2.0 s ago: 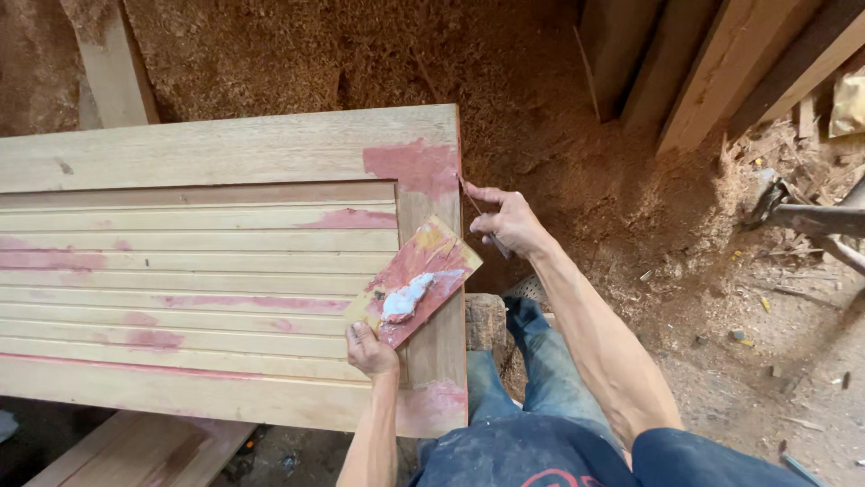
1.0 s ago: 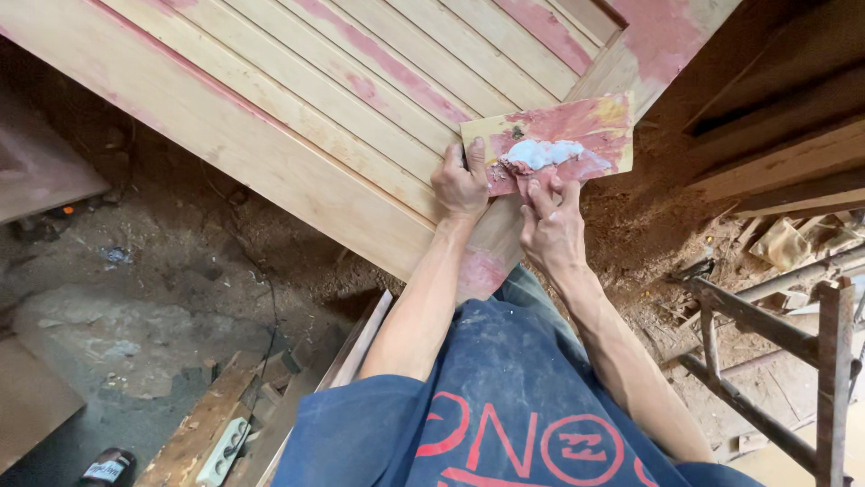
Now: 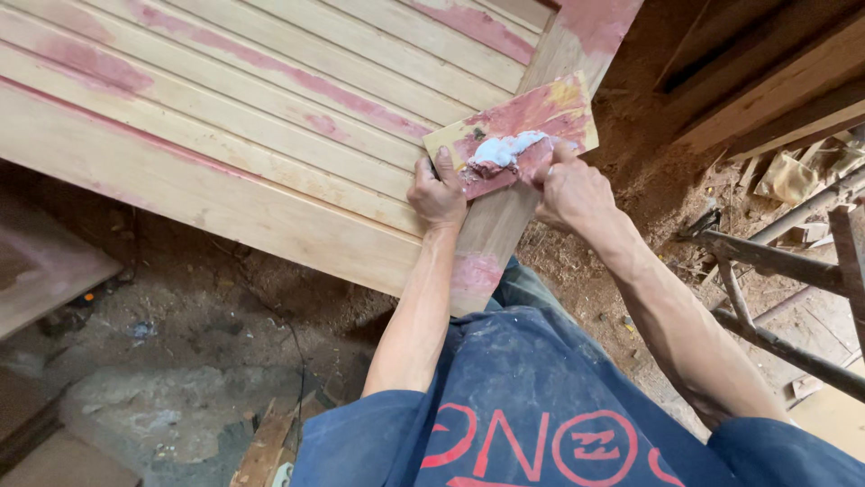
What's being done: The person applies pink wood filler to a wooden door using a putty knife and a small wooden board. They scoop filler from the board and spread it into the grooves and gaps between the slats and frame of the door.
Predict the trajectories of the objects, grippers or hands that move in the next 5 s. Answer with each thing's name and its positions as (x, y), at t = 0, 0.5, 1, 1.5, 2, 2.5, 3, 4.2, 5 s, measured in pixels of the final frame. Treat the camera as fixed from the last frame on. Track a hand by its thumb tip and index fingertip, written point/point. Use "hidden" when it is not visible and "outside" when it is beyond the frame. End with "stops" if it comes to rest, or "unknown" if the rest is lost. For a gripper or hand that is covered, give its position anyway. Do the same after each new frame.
small wooden mixing board with filler: (512, 139) (512, 132) (486, 146) (494, 142) (492, 145) (495, 149) (493, 146) (489, 148) (496, 143)
putty knife: (546, 173) (653, 102) (608, 29) (626, 33) (657, 54) (655, 36) (608, 82) (600, 70) (593, 43)
left hand: (444, 147)/(441, 161) (445, 123)/(431, 137) (443, 116)/(427, 138) (447, 112)/(431, 137) (445, 117)/(429, 139) (449, 117)/(431, 136) stops
right hand: (548, 197)/(537, 186) (663, 85)/(659, 60) (616, 16)/(608, 1) (618, 52)/(631, 13) (667, 34)/(649, 22) (655, 44)/(659, 13) (608, 100)/(603, 63) (594, 85)/(603, 48) (585, 61)/(593, 36)

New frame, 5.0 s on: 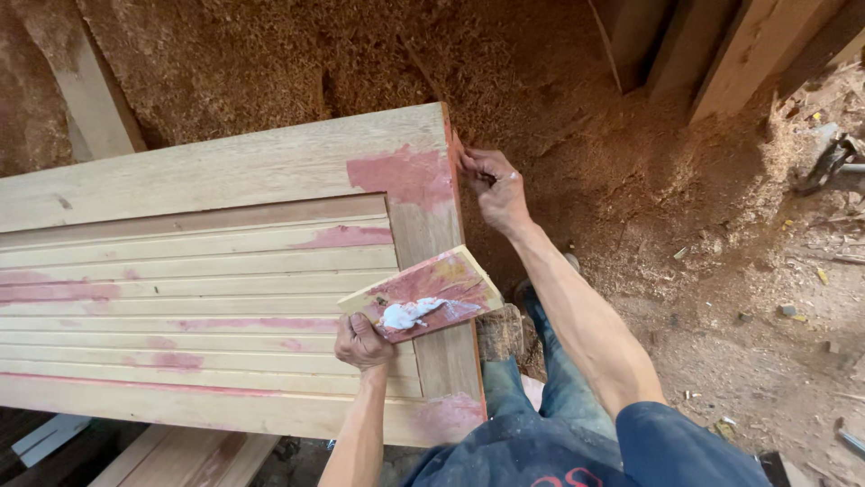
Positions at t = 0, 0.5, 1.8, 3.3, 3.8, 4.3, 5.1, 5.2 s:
small wooden mixing board with filler: (422, 298) (423, 295) (429, 294) (422, 298) (420, 293) (422, 290) (379, 299) (373, 299)
putty knife: (469, 165) (470, 187) (499, 179) (483, 166) (477, 161) (470, 195) (484, 215) (477, 206)
left hand: (355, 313)/(365, 318) (356, 311)/(364, 315) (362, 307)/(367, 312) (356, 313)/(364, 315) (353, 310)/(363, 317) (354, 308)/(362, 313) (323, 335)/(340, 333) (319, 338)/(333, 335)
right hand: (472, 180)/(463, 163) (464, 195)/(455, 171) (514, 190)/(492, 178) (476, 182)/(477, 150) (480, 176)/(470, 150) (466, 198)/(460, 178) (478, 229)/(479, 204) (471, 224)/(468, 199)

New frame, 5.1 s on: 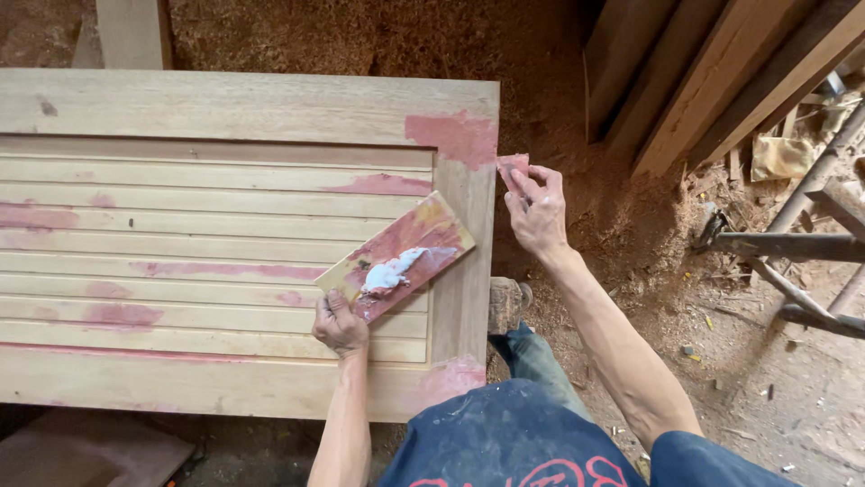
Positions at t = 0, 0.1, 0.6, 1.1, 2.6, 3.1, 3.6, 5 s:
small wooden mixing board with filler: (395, 261) (388, 262) (392, 260) (394, 261) (393, 260) (390, 290) (302, 441) (298, 409)
putty knife: (518, 181) (509, 176) (496, 160) (475, 154) (523, 235) (526, 325) (350, 462) outside
left hand: (334, 288)/(345, 294) (328, 292)/(335, 298) (334, 289)/(337, 294) (335, 288)/(338, 295) (335, 289)/(337, 294) (359, 304)/(362, 287) (278, 479)/(291, 445) (239, 484)/(269, 432)
right hand: (509, 194)/(515, 171) (501, 193)/(503, 170) (487, 171)/(483, 154) (497, 172)/(470, 163) (514, 222)/(508, 211) (519, 319)/(522, 303) (357, 464)/(334, 463) outside

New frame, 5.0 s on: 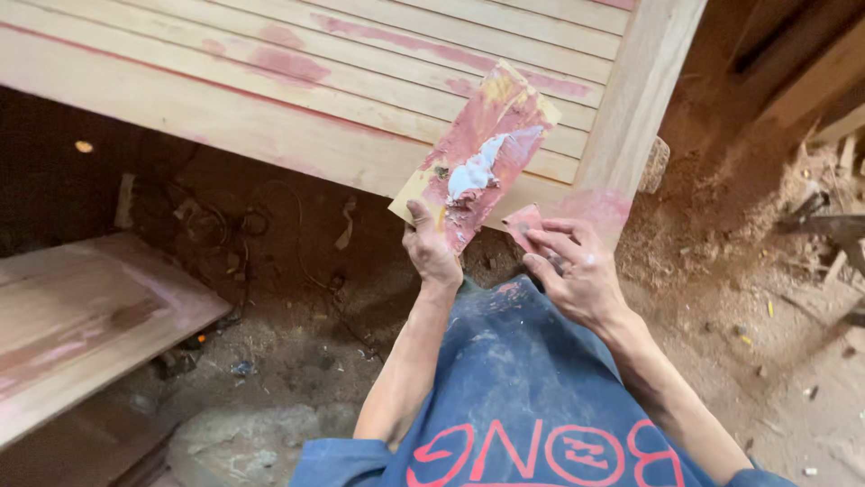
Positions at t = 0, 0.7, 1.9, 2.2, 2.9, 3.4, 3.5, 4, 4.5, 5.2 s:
small wooden mixing board with filler: (477, 157) (449, 149) (440, 177) (425, 192) (96, 181) (33, 187) (25, 141) outside outside outside
putty knife: (535, 238) (610, 230) (585, 226) (527, 215) (299, 198) (265, 140) (223, 124) (81, 5) outside outside
left hand: (410, 207)/(426, 190) (388, 182)/(405, 180) (389, 211)/(403, 203) (382, 237)/(395, 220) (63, 271)/(97, 235) outside/(39, 239) outside/(22, 184) outside/(23, 2) outside outside
right hand: (532, 260)/(535, 231) (594, 240)/(607, 224) (583, 217)/(580, 219) (520, 219)/(514, 197) (315, 221)/(304, 202) (248, 129)/(257, 119) (202, 110)/(211, 98) (78, 23)/outside outside outside

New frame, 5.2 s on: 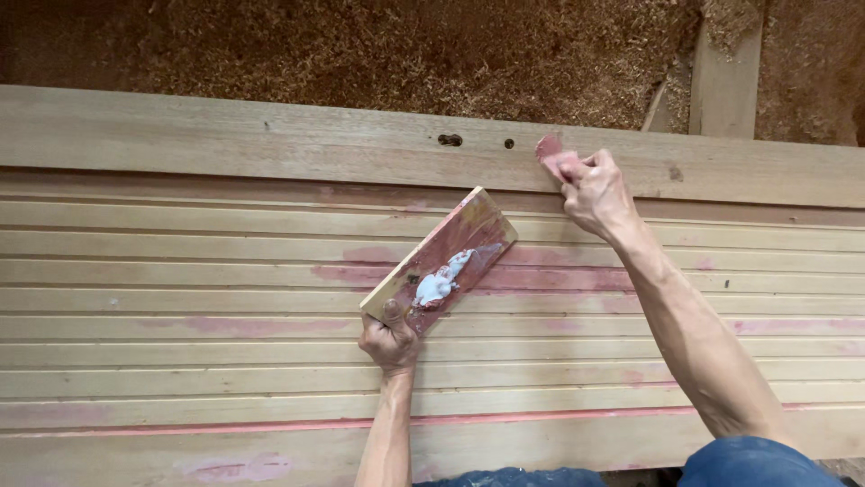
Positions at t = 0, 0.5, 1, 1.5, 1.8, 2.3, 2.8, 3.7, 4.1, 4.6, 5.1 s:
small wooden mixing board with filler: (439, 264) (442, 262) (441, 261) (444, 262) (445, 261) (446, 262) (446, 258) (454, 256) (437, 269) (268, 432) outside
putty knife: (564, 170) (556, 173) (551, 161) (555, 153) (574, 159) (558, 186) (552, 167) (543, 230) (487, 280) (356, 399) (339, 443)
left hand: (392, 300)/(385, 295) (394, 299)/(386, 295) (397, 298)/(383, 293) (400, 297)/(385, 293) (401, 299)/(384, 294) (403, 299)/(386, 292) (403, 298)/(384, 292) (406, 285)/(388, 284) (394, 292)/(393, 276) (227, 477)/(244, 432) outside
right hand: (570, 184)/(561, 172) (560, 183)/(554, 175) (547, 177)/(545, 158) (559, 167)/(542, 159) (591, 177)/(570, 161) (559, 189)/(547, 180) (544, 159)/(539, 159) (535, 210)/(541, 206) (461, 279)/(468, 257) (337, 393)/(339, 361) (314, 442)/(314, 411)

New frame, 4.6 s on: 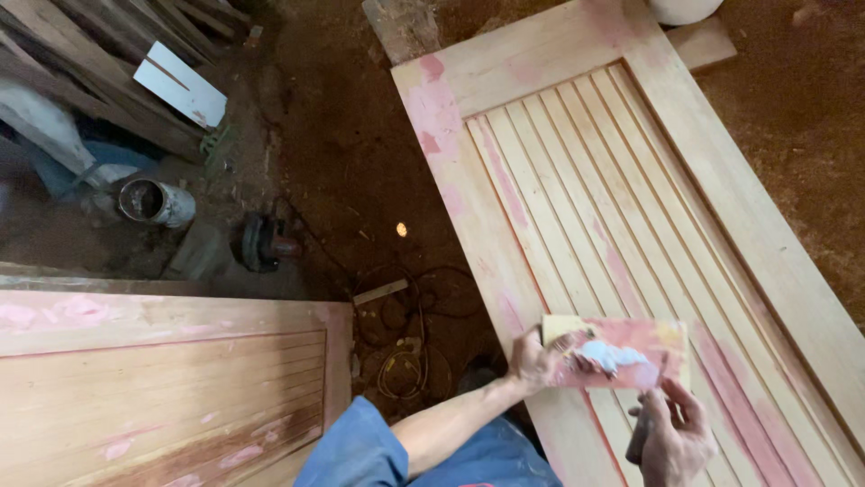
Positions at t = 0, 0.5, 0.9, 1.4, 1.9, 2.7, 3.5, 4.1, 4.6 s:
small wooden mixing board with filler: (615, 353) (437, 317) (390, 242) (322, 172) (328, 130) (401, 117) (337, 134) (469, 121) (485, 130)
putty knife: (647, 410) (590, 407) (514, 245) (442, 124) (428, 132) (393, 145) (341, 180) (390, 175) (418, 190)
left hand: (571, 337)/(570, 327) (407, 343)/(405, 332) (363, 266)/(367, 266) (294, 177)/(308, 197) (285, 137)/(305, 144) (358, 96)/(377, 108) (315, 96)/(334, 110) (459, 73)/(460, 89) (490, 72)/(474, 77)
right hand: (654, 394)/(669, 382) (593, 388)/(598, 374) (509, 248)/(513, 235) (436, 142)/(431, 134) (418, 128)/(418, 130) (386, 156)/(388, 138) (322, 196)/(336, 183) (380, 166)/(398, 176) (406, 189)/(425, 191)

